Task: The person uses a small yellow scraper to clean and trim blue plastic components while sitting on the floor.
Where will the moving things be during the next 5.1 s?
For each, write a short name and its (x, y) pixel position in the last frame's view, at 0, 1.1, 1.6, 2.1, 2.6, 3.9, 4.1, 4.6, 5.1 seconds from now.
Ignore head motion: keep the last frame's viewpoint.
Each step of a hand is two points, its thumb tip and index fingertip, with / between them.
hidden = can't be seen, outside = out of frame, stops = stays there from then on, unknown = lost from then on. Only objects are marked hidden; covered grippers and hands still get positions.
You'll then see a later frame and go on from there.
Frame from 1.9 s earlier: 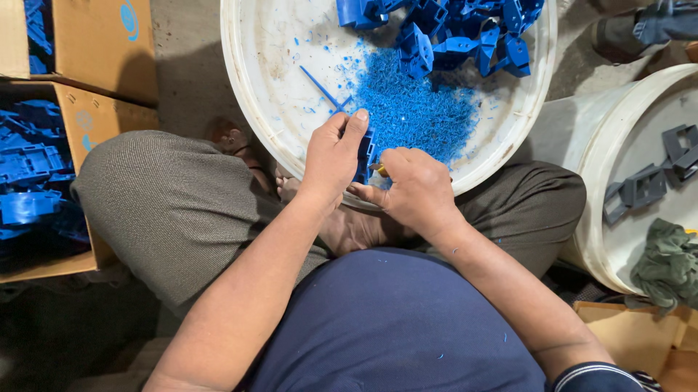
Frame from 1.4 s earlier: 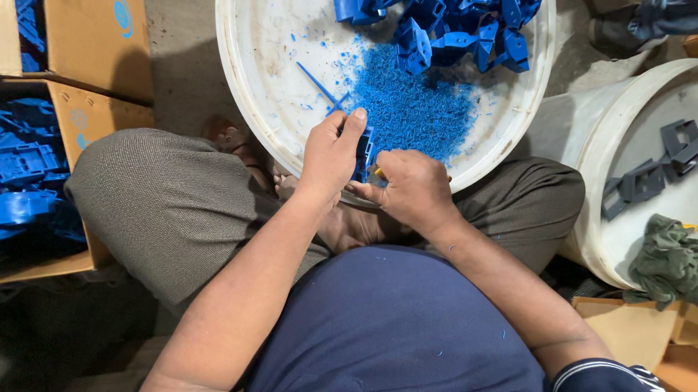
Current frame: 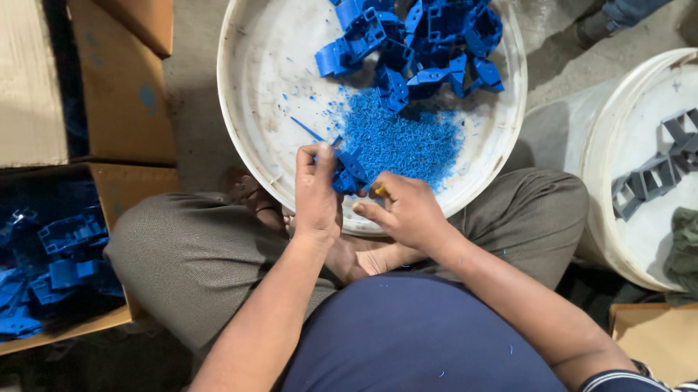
blue plastic housing: (348, 173) (348, 187) (347, 189) (347, 188) (347, 171) (349, 168) stops
small yellow scraper knife: (378, 191) (374, 193) (385, 192) (382, 196) (390, 178) (384, 185) (388, 180) (384, 182) (390, 183)
left hand: (324, 151)/(329, 154) (353, 157)/(346, 169) (351, 162)/(345, 168) (354, 170)/(349, 166) (332, 150)/(344, 141) (321, 141)/(342, 146) (305, 139)/(339, 140) (304, 148)/(348, 140) (300, 147)/(346, 141)
right hand: (353, 207)/(373, 192) (352, 218)/(376, 196) (360, 206)/(372, 199) (370, 200)/(371, 209) (375, 181)/(374, 173) (361, 204)/(381, 193) (359, 206)/(378, 185) (362, 200)/(377, 186) (378, 190)/(375, 190)

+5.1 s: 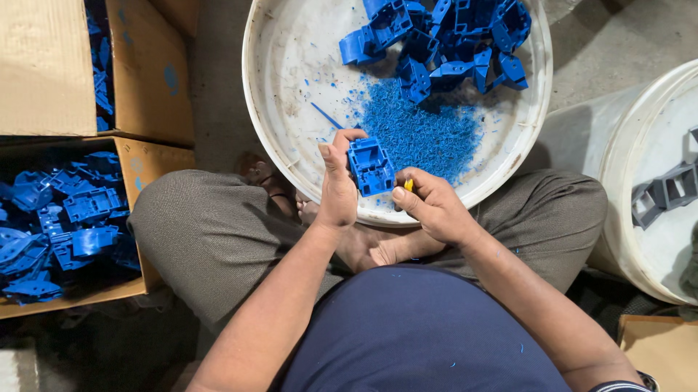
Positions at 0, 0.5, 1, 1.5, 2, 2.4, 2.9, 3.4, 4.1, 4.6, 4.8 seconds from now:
blue plastic housing: (371, 167) (379, 180) (362, 168) (320, 159) (333, 174) (334, 177) (336, 180) (338, 179) (346, 181) (335, 178) (338, 180)
small yellow scraper knife: (409, 186) (407, 178) (394, 202) (381, 186) (354, 188) (356, 201) (357, 199) (363, 194) (362, 200) stops
left hand: (320, 147)/(367, 141) (378, 180)/(371, 153) (350, 149)/(359, 160) (302, 138)/(304, 147) (323, 153)/(321, 160) (324, 158)/(321, 163) stops
right hand: (396, 193)/(393, 192) (384, 191)/(388, 188) (379, 182)/(377, 173) (393, 206)/(379, 180) (373, 205)/(364, 190) (371, 215)/(356, 198) (378, 218)/(361, 195) (383, 212)/(369, 193) (382, 215)/(369, 197) stops

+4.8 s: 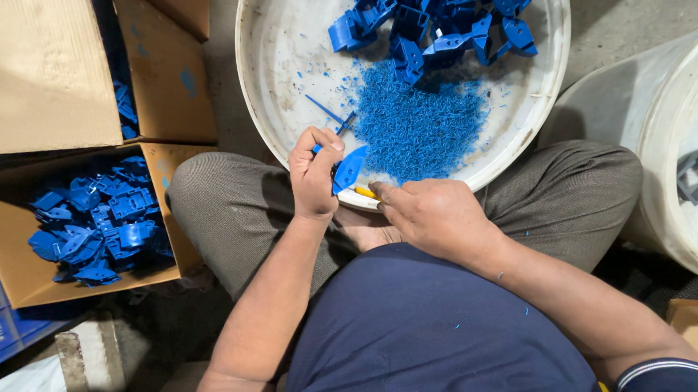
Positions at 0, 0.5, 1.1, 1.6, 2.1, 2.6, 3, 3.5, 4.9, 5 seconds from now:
blue plastic housing: (347, 170) (346, 170) (362, 167) (342, 166) (350, 177) (350, 173) (355, 172) (354, 177) (379, 161) (376, 164)
small yellow scraper knife: (366, 192) (376, 189) (374, 190) (385, 180) (369, 201) (378, 194) (381, 187) (379, 193) (400, 204) (403, 196)
left hand: (336, 148)/(332, 154) (336, 149)/(330, 156) (347, 146)/(343, 156) (327, 145)/(325, 153) (342, 152)/(336, 159) (340, 151)/(336, 158) (342, 151)/(336, 158) (343, 153)/(336, 158) (363, 121)/(359, 110) (367, 126)/(364, 111)
right hand: (389, 207)/(377, 191) (389, 204)/(381, 186) (393, 204)/(385, 188) (390, 196)/(394, 187) (381, 211)/(381, 208) (388, 211)/(384, 200) (393, 207)/(392, 193) (388, 212)/(385, 198) (407, 226)/(409, 197) (408, 223)/(404, 197)

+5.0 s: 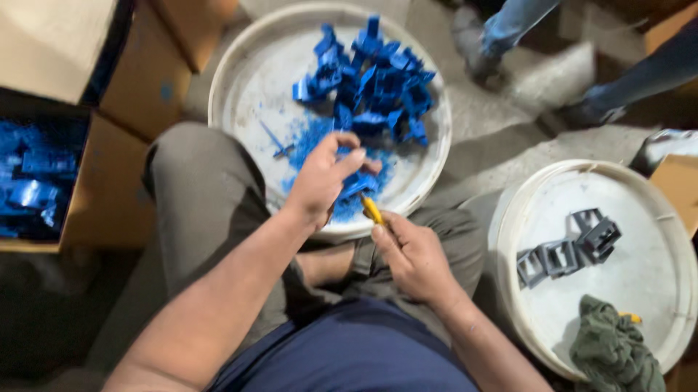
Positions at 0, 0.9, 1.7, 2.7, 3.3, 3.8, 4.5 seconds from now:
blue plastic housing: (358, 183) (345, 170) (340, 164) (336, 170) (322, 174) (346, 176) (335, 198)
small yellow scraper knife: (373, 211) (370, 200) (349, 195) (360, 192) (362, 194) (366, 171) (362, 216)
left hand: (361, 151)/(358, 143) (349, 145)/(340, 151) (336, 148)/(328, 153) (331, 151)/(327, 158) (319, 157)/(317, 159) (337, 165)/(348, 165) (352, 230)/(348, 193)
right hand: (375, 231)/(372, 215) (376, 213)/(372, 197) (357, 204)/(346, 194) (363, 205)/(363, 190) (364, 205)/(360, 192) (358, 188)/(354, 191) (369, 220)/(362, 207)

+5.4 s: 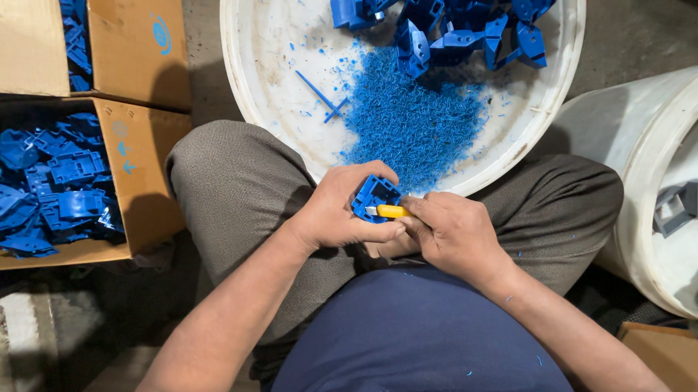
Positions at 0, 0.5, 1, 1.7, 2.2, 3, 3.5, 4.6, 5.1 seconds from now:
blue plastic housing: (375, 199) (376, 188) (378, 186) (356, 177) (368, 189) (369, 188) (372, 189) (377, 197) (376, 197)
small yellow scraper knife: (393, 211) (392, 202) (396, 191) (411, 183) (398, 201) (395, 198) (396, 194) (405, 202) (403, 199)
left hand: (401, 231)/(393, 187) (408, 217)/(391, 179) (418, 212)/(386, 167) (392, 211)/(369, 156) (401, 223)/(383, 173) (400, 222)/(386, 178) (403, 216)/(387, 171) (396, 217)/(389, 177) (396, 214)/(390, 175)
right hand: (406, 219)/(404, 204) (409, 214)/(403, 195) (409, 206)/(403, 183) (426, 200)/(413, 181) (406, 213)/(401, 190) (405, 211)/(402, 189) (404, 208)/(400, 186) (414, 204)/(413, 199) (414, 203)/(414, 205)

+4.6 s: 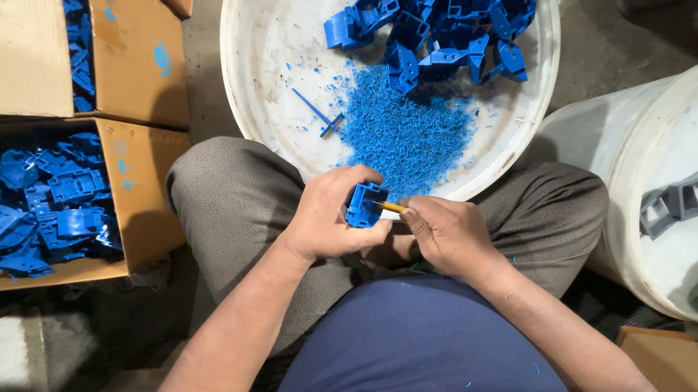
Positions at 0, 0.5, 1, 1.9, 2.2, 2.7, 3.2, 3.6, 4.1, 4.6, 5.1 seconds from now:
blue plastic housing: (366, 205) (366, 204) (366, 203) (367, 201) (370, 202) (370, 197) (369, 190) (368, 194) (369, 184) (371, 194) (367, 193)
small yellow scraper knife: (395, 208) (392, 205) (390, 203) (389, 194) (385, 196) (383, 194) (382, 189) (382, 196) (392, 182) (397, 197) (401, 190)
left hand: (385, 222)/(378, 185) (386, 221)/(379, 183) (387, 221)/(377, 184) (404, 214)/(373, 170) (402, 217)/(376, 173) (403, 212)/(375, 170) (402, 202)/(376, 166) (403, 211)/(378, 171) (403, 203)/(375, 165) (403, 218)/(377, 171) (400, 218)/(377, 171)
right hand: (403, 210)/(403, 206) (403, 209)/(404, 211) (401, 210)/(397, 201) (401, 199)/(394, 203) (395, 200)/(394, 210) (396, 198)/(393, 203) (391, 199)/(390, 204) (393, 202)/(386, 200) (397, 195)/(392, 185) (410, 210)/(397, 189) (406, 198)/(399, 183)

